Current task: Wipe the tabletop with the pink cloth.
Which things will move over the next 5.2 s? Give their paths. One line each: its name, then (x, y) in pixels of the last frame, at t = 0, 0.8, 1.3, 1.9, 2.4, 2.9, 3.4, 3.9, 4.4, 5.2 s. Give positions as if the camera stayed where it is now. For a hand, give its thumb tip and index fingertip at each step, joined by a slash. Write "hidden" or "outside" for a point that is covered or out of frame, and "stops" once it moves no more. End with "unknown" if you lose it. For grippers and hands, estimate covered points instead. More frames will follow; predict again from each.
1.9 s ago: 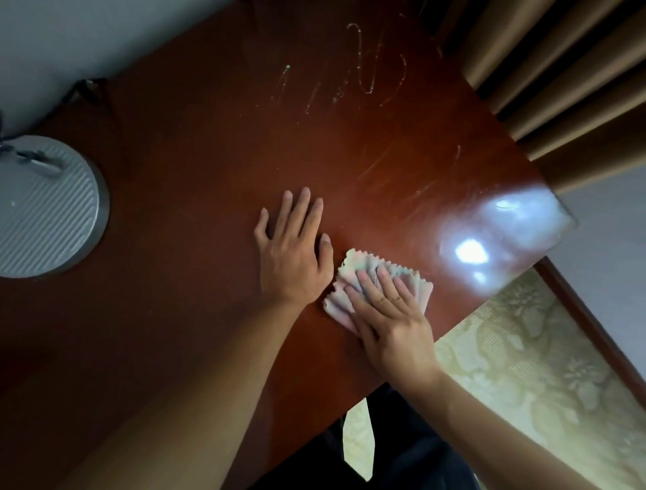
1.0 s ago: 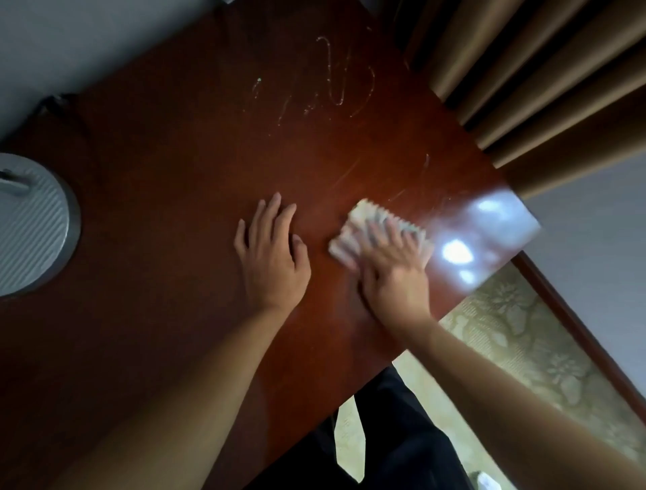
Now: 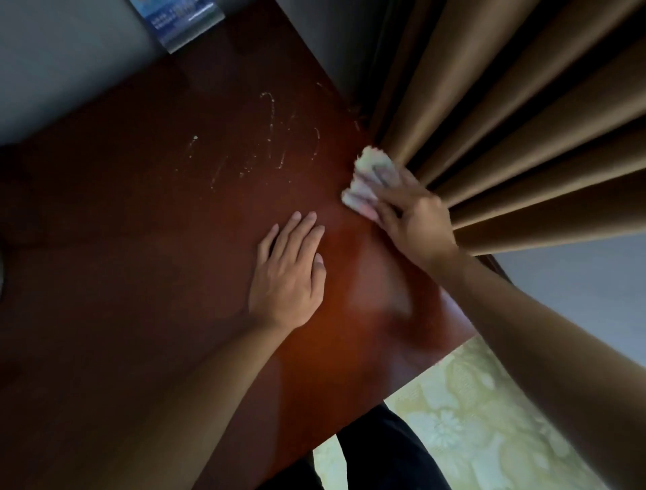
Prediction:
pale pink patterned cloth: (378, 187) (411, 307) (403, 295) (338, 261) (155, 233) (146, 259) (125, 239) (58, 161) (148, 149) (132, 94)
left hand: (314, 252)/(315, 223) (315, 251)/(314, 222) (316, 254)/(316, 224) (285, 267)/(292, 246) (102, 274)/(93, 245) (104, 277)/(94, 244) (103, 275)/(91, 248) (107, 273)/(90, 246) (102, 270)/(83, 241) (147, 200)/(135, 173)
right hand: (374, 198)/(363, 175) (390, 321)/(379, 297) (380, 307)/(378, 284) (314, 276)/(311, 248) (134, 249)/(128, 228) (128, 278)/(122, 258) (111, 261)/(99, 245) (43, 176)/(24, 158) (141, 164)/(115, 150) (128, 113)/(105, 99)

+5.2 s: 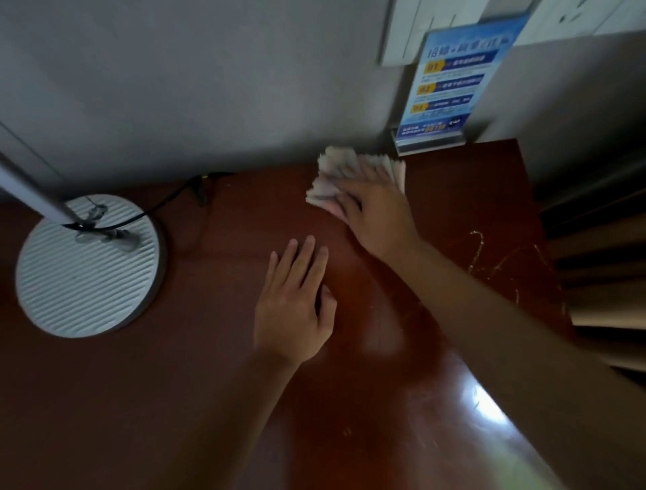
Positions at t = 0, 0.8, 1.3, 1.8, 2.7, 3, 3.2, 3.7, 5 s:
pale pink patterned cloth: (356, 183) (318, 427) (311, 436) (366, 385) (493, 241) (402, 301) (443, 226) (382, 241) (546, 269)
left hand: (322, 285)/(319, 250) (273, 356)/(289, 326) (285, 384)/(295, 343) (295, 359)/(299, 323) (361, 303)/(360, 270) (354, 305)/(357, 269) (351, 298)/(355, 269) (348, 293)/(352, 271) (399, 303)/(405, 279)
right hand: (344, 197)/(329, 176) (293, 447)/(286, 414) (296, 441)/(284, 413) (351, 388)/(346, 361) (478, 243)/(476, 220) (381, 311)/(374, 289) (422, 233)/(417, 216) (371, 257)/(367, 230) (527, 267)/(522, 247)

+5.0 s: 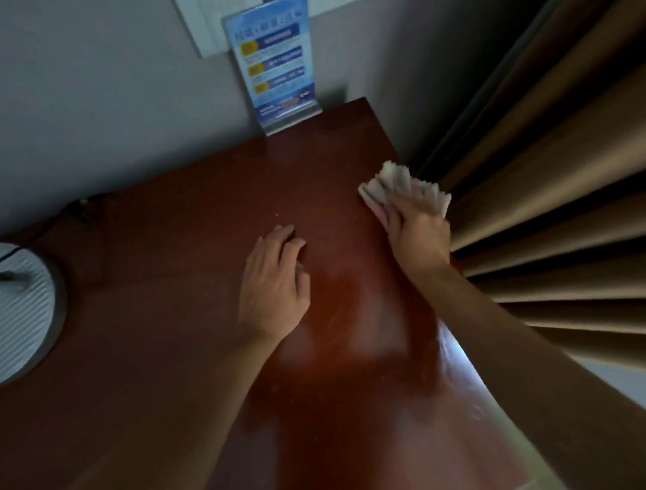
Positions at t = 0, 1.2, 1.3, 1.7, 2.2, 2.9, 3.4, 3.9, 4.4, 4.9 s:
pale pink patterned cloth: (405, 199) (374, 134) (364, 158) (366, 123) (363, 122) (275, 175) (232, 164) (275, 404) (256, 414) (190, 482)
left hand: (294, 264)/(297, 242) (315, 255)/(314, 232) (314, 256)/(313, 233) (315, 255)/(314, 233) (316, 257)/(315, 235) (240, 263)/(232, 242) (236, 264)/(230, 240) (228, 277)/(219, 253) (195, 411)/(194, 379) (124, 457)/(129, 425)
right hand: (386, 201)/(387, 187) (372, 139)/(368, 129) (350, 170)/(343, 157) (360, 127)/(354, 118) (354, 127)/(350, 113) (269, 192)/(255, 182) (227, 179)/(217, 172) (273, 428)/(242, 422) (247, 433)/(227, 417) outside

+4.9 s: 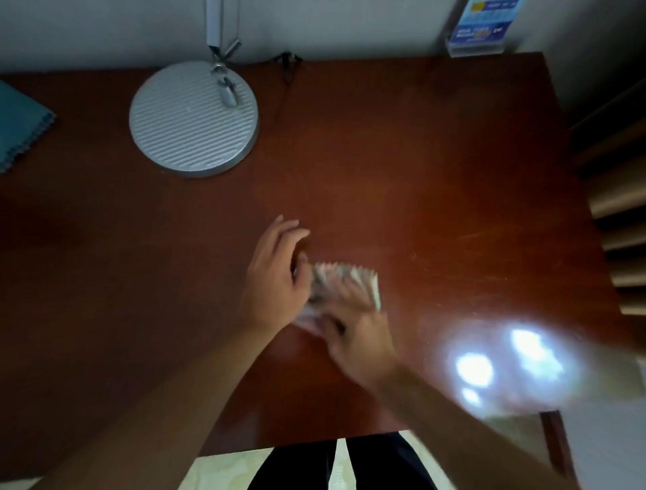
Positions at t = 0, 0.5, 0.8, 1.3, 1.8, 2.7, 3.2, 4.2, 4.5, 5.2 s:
pale pink patterned cloth: (338, 297) (238, 293) (282, 183) (284, 153) (180, 228) (101, 165) (86, 208) (225, 283) (235, 263) (245, 247)
left hand: (299, 255)/(303, 236) (182, 283)/(178, 257) (192, 278)/(192, 255) (197, 229)/(191, 209) (131, 222)/(134, 208) (52, 203)/(53, 182) outside (85, 406)/(99, 364) (56, 426)/(72, 385) (74, 392)/(80, 359)
right hand: (326, 319)/(306, 305) (222, 313)/(215, 305) (270, 192)/(262, 175) (274, 169)/(265, 150) (157, 243)/(152, 237) (81, 176)/(95, 152) (60, 220)/(70, 201) (204, 299)/(210, 261) (213, 276)/(216, 240) (222, 255)/(227, 224)

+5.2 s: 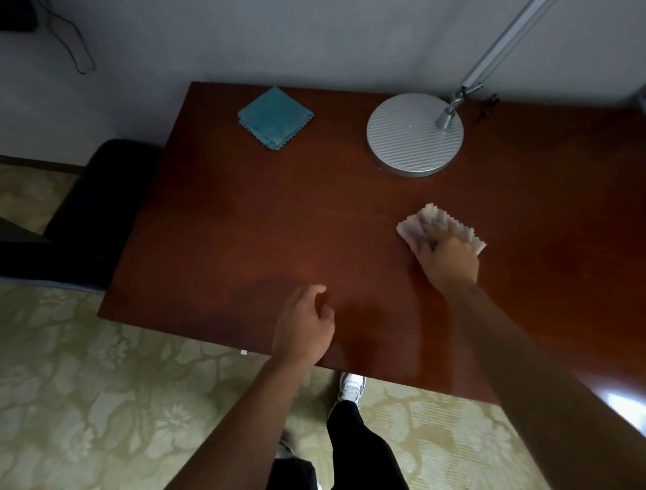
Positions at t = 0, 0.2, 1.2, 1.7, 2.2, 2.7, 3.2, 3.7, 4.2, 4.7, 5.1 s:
pale pink patterned cloth: (439, 235) (447, 230) (448, 220) (425, 235) (370, 258) (207, 284) (282, 313) (535, 347) outside outside outside
left hand: (323, 302)/(323, 283) (337, 280)/(334, 254) (370, 317)/(356, 247) (369, 316)/(355, 246) (321, 300)/(311, 256) (180, 293)/(190, 282) (263, 313)/(274, 303) (514, 354)/(537, 346) (637, 375)/outside (591, 345)/(605, 336) (605, 337)/(615, 326)
right hand: (422, 237)/(426, 216) (430, 233)/(433, 217) (429, 231)/(435, 205) (406, 248)/(411, 220) (351, 268)/(357, 247) (181, 313)/(188, 290) (257, 348)/(262, 316) (509, 364)/(505, 337) outside outside outside

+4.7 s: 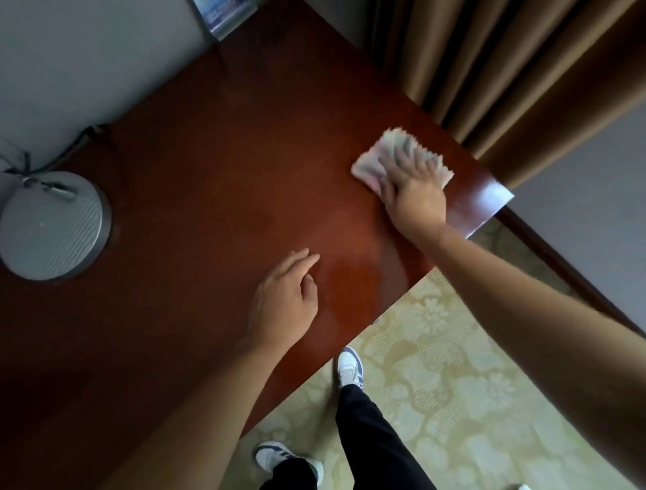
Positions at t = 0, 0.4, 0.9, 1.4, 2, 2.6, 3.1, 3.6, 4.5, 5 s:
pale pink patterned cloth: (401, 168) (398, 146) (363, 164) (216, 297) (132, 276) (240, 355) (383, 262) (332, 246) (365, 174) (442, 150)
left hand: (306, 275)/(315, 253) (297, 268)/(304, 247) (269, 285)/(275, 264) (187, 322)/(178, 289) (92, 377)/(85, 354) (199, 353)/(206, 339) (278, 340)/(284, 321) (243, 353)/(245, 326) (332, 277)/(294, 229) (339, 287)/(298, 229)
right hand: (381, 174)/(384, 154) (381, 154)/(383, 131) (343, 175)/(345, 150) (208, 336)/(185, 305) (126, 299)/(108, 271) (213, 383)/(210, 355) (365, 272)/(368, 253) (319, 260)/(314, 235) (349, 185)/(348, 163) (422, 153)/(428, 139)

